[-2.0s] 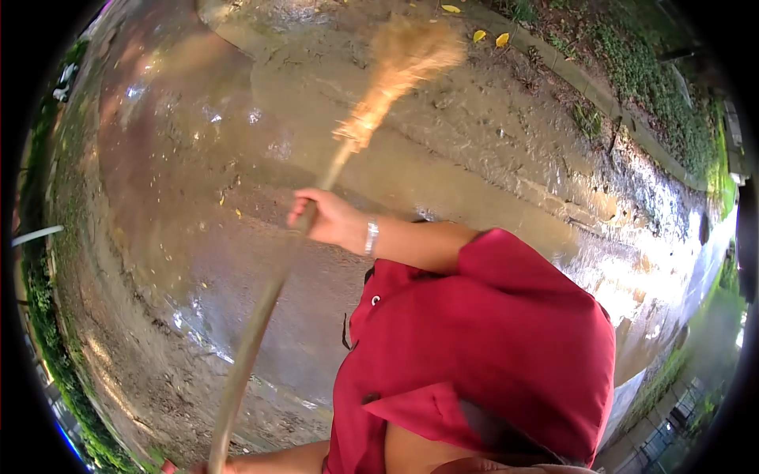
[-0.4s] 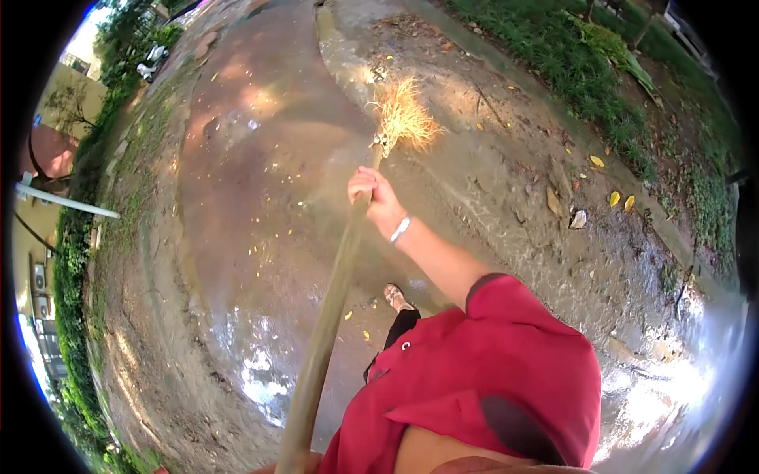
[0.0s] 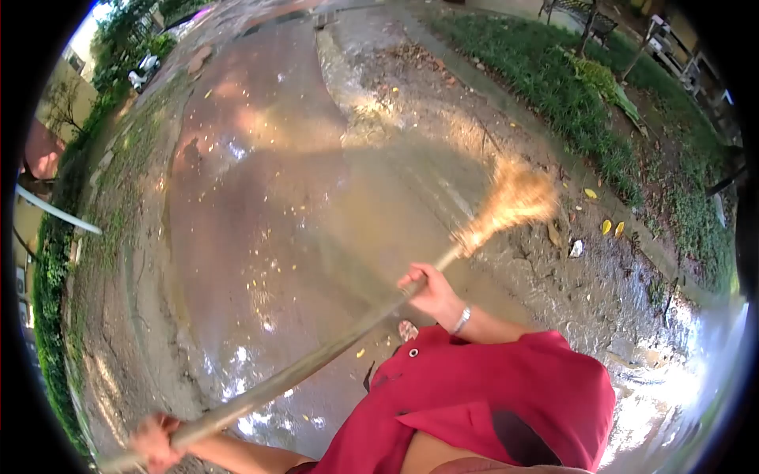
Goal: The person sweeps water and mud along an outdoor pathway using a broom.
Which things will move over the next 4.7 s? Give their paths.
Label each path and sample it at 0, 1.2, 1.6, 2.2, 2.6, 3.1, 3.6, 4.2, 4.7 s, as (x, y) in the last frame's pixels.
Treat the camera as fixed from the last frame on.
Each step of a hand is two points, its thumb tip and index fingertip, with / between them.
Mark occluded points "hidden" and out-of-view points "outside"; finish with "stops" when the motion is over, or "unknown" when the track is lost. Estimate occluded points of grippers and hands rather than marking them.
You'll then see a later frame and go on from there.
straw broom with bamboo handle: (397, 301) (262, 79) (271, 93) (285, 115) (272, 72) (248, 21) (228, 36) (256, 57) (244, 37)
left hand: (153, 455)/(156, 450) (149, 82)/(144, 93) unknown
right hand: (417, 264)/(424, 273) (286, 108)/(288, 108) unknown

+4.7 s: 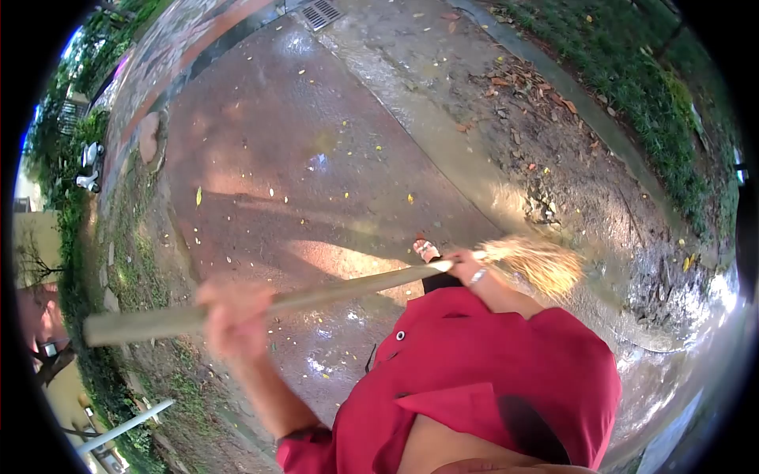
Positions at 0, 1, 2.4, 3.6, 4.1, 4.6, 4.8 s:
straw broom with bamboo handle: (403, 276) (268, 164) (250, 167) (373, 253) (382, 232) (278, 127) (296, 102)
left hand: (220, 315)/(223, 316) (164, 451)/(177, 447) (61, 311)/(73, 335) (211, 234)/(216, 230) (266, 203)/(265, 206) (192, 279)/(183, 293) (293, 266)/(274, 267)
right hand: (447, 269)/(447, 264) (292, 127)/(299, 136) (304, 142)/(311, 145) (459, 245)/(458, 248) (460, 226)/(463, 231) (299, 103)/(309, 106) (306, 72)/(312, 75)

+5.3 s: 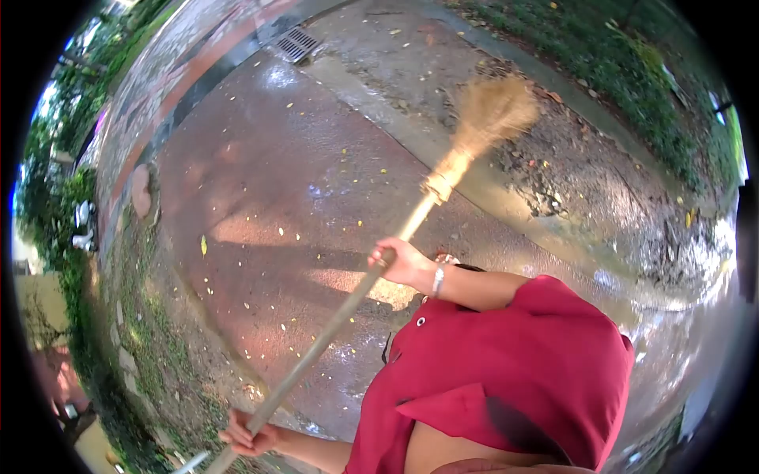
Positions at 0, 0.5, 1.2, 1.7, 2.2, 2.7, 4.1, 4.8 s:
straw broom with bamboo handle: (370, 277) (496, 356) (558, 438) (607, 452) (642, 439) (665, 422) (697, 409) hidden
left hand: (233, 443)/(235, 441) (327, 300)/(337, 306) (623, 427)/(621, 418) (642, 464)/(641, 463) (676, 441)/(675, 440) (702, 395)/(702, 393) unknown
right hand: (379, 242)/(381, 245) (517, 343)/(514, 343) (539, 426)/(539, 424) (566, 455)/(568, 450) (598, 449)/(599, 446) (637, 437)/(638, 434) (676, 425)/(676, 424) (687, 414)/(687, 413)

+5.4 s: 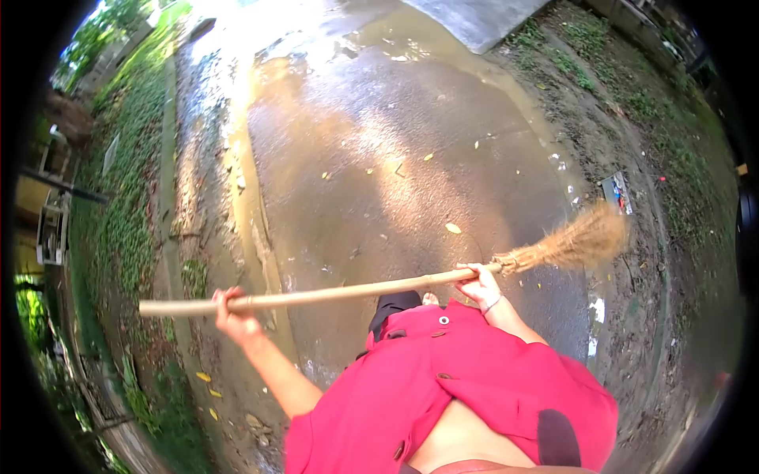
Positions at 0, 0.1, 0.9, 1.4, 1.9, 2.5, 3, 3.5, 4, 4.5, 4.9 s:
straw broom with bamboo handle: (409, 283) (411, 251) (388, 50) (373, 27) outside (368, 1) (328, 3) (361, 5) outside outside outside
left hand: (216, 294)/(221, 292) (200, 284)/(203, 284) (254, 35)/(258, 36) (250, 53)/(254, 54) (303, 5)/(307, 6) outside outside (348, 1)/(354, 1) outside outside outside
right hand: (469, 267)/(462, 266) (462, 236)/(458, 235) (427, 73)/(424, 74) (390, 29)/(389, 32) (393, 2)/(392, 3) (376, 22)/(377, 23) (314, 27)/(316, 26) (357, 10)/(358, 11) (389, 7)/(389, 6) (326, 18)/(328, 16) (329, 7)/(331, 6)

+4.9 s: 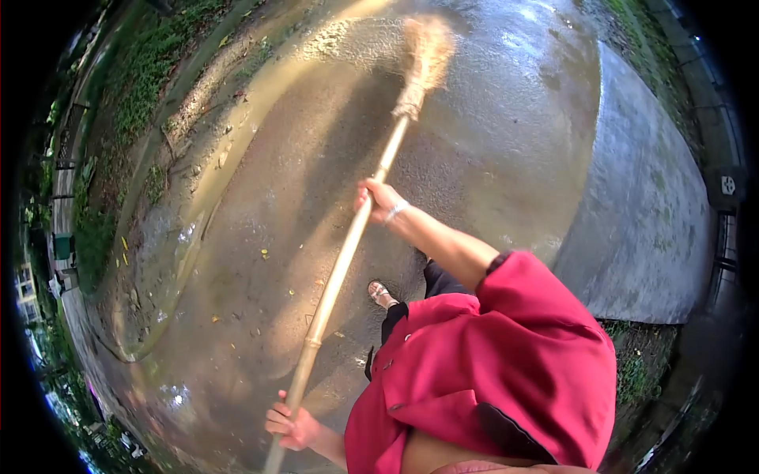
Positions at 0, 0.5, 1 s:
straw broom with bamboo handle: (357, 229) (435, 306) (367, 277)
left hand: (282, 445)/(286, 430) (219, 307)/(233, 307) outside/(238, 473)
right hand: (359, 184)/(364, 188) (494, 280)/(495, 289) (365, 246)/(371, 249)

